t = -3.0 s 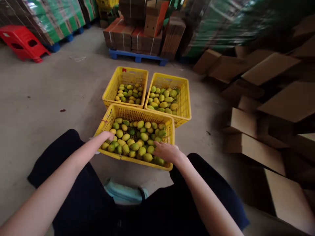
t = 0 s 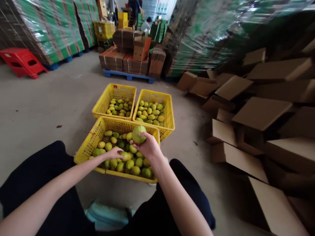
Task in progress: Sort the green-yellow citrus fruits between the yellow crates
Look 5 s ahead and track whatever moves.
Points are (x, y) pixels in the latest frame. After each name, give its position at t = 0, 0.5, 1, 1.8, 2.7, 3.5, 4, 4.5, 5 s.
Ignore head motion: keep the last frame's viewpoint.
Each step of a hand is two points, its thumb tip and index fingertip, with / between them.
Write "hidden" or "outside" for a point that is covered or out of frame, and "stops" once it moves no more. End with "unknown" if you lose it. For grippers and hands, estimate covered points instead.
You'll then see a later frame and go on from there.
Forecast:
large bumpy green citrus fruit: (139, 134) (139, 136) (133, 136) (130, 131) (131, 128) (133, 126) (130, 135) (131, 131) (132, 134)
yellow-green citrus fruit: (125, 156) (125, 140) (117, 131) (112, 127) (118, 126) (117, 123) (115, 131) (116, 128) (112, 127)
left hand: (125, 157)/(125, 153) (121, 138)/(129, 137) (118, 129)/(120, 125) (108, 120)/(114, 120) (115, 122)/(122, 124) (115, 130)/(115, 117) (122, 137)/(119, 123) (114, 120)/(120, 124) (117, 127)/(119, 127)
right hand: (138, 134)/(138, 132) (138, 136)/(140, 135) (125, 141)/(135, 131) (128, 132)/(135, 125) (133, 124)/(129, 127) (129, 132)/(138, 125) (125, 136)/(130, 127) (128, 129)/(134, 127) (137, 123)/(130, 128)

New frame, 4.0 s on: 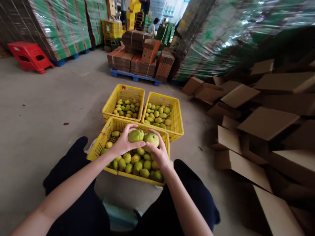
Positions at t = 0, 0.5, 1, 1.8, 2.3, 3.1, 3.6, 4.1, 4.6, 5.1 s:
large bumpy green citrus fruit: (151, 141) (153, 137) (152, 140) (154, 142) (152, 143) (149, 141) (144, 139) (146, 135) (147, 135) (168, 139)
yellow-green citrus fruit: (136, 136) (137, 133) (132, 131) (140, 137) (138, 140) (130, 141) (130, 134) (126, 131) (121, 129) (124, 180)
left hand: (145, 143)/(138, 127) (137, 125)/(139, 128) (139, 132)/(138, 131) (144, 148)/(145, 127) (145, 151)/(144, 133) (137, 134)/(134, 139) (131, 125)/(132, 128) (124, 120)/(130, 125) (118, 119)/(124, 119) (134, 133)/(136, 139)
right hand: (146, 142)/(150, 132) (152, 135)/(155, 133) (157, 129)/(150, 134) (165, 135)/(153, 134) (162, 134)/(151, 135) (144, 132)/(145, 136) (147, 126)/(145, 130) (150, 125)/(147, 126) (155, 123)/(146, 125) (174, 132)/(168, 130)

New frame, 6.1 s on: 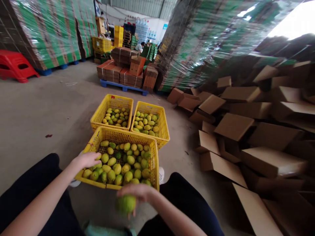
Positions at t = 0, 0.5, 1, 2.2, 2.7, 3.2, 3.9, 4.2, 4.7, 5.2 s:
oval green citrus fruit with a pale side: hidden hidden hidden (130, 146) (147, 149) (146, 152) (140, 147) (141, 147) (143, 147) (136, 145)
large yellow citrus fruit: hidden hidden hidden hidden hidden hidden (108, 157) (117, 136) (111, 125) (111, 138)
right hand: (120, 192)/(120, 198) (121, 190)/(122, 186) (117, 224)/(116, 217) (123, 148)/(127, 143) (141, 149)/(144, 147) (140, 152)/(144, 150) (135, 147)/(138, 146) (137, 140)/(137, 144) (150, 136)/(140, 140) (140, 135)/(134, 138)

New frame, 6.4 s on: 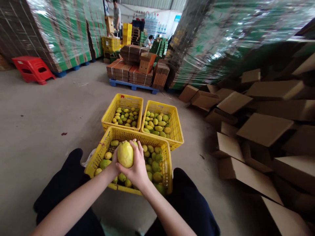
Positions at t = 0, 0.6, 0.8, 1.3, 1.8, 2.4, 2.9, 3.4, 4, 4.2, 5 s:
oval green citrus fruit with a pale side: (139, 147) (125, 148) (124, 147) (123, 148) (127, 139) (132, 139) (132, 136) (133, 138) (134, 141) (133, 142) (129, 144)
large yellow citrus fruit: (125, 154) (139, 148) (138, 147) (138, 148) (143, 149) (148, 139) (145, 143) (143, 147) (146, 149) (146, 152) (142, 153)
left hand: (125, 143)/(132, 139) (123, 134)/(127, 135) (123, 134)/(127, 137) (119, 134)/(124, 138) (124, 135)/(132, 138) (138, 145)/(132, 130) (130, 136)/(129, 130) unknown
right hand: (116, 165)/(127, 143) (133, 155)/(141, 138) (132, 155)/(138, 138) (132, 158)/(140, 136) (146, 140)/(138, 142) (141, 144)/(153, 132) unknown

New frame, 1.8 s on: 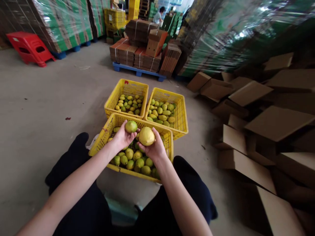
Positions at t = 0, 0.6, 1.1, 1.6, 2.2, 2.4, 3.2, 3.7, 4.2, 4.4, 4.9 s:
oval green citrus fruit with a pale side: (131, 127) (137, 126) (136, 123) (137, 125) (138, 128) (138, 129) (133, 131) (137, 133) (133, 129) (135, 127) (137, 124)
large yellow citrus fruit: (147, 136) (153, 127) (150, 131) (147, 135) (150, 137) (150, 139) (147, 140) (151, 137) (155, 134) (160, 133) (156, 129)
left hand: (128, 122)/(136, 125) (143, 133)/(137, 117) (134, 123)/(134, 117) unknown
right hand: (150, 128)/(143, 130) (146, 131)/(159, 120) unknown

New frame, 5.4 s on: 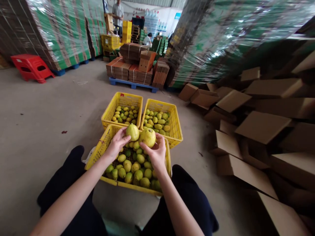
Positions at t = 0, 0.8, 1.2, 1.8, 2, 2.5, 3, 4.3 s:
oval green citrus fruit with a pale side: (132, 132) (131, 133) (133, 134) (131, 138) (133, 139) (125, 140) (126, 141) (134, 142)
large yellow citrus fruit: (148, 138) (145, 138) (148, 139) (143, 143) (148, 142) (146, 146) (146, 145) (147, 143)
left hand: (132, 135)/(130, 129) (133, 141)/(132, 128) (132, 142)/(131, 128) (136, 143)/(133, 132) (139, 149)/(133, 132) (123, 132)/(134, 138) (123, 135)/(132, 140) (138, 149)/(136, 134)
right hand: (141, 143)/(152, 135) (142, 144)/(148, 133) (143, 146)/(153, 131) (140, 141)/(144, 135) (138, 146)/(148, 135) (150, 135)/(145, 136) (150, 136)/(143, 140) (141, 150)/(150, 137)

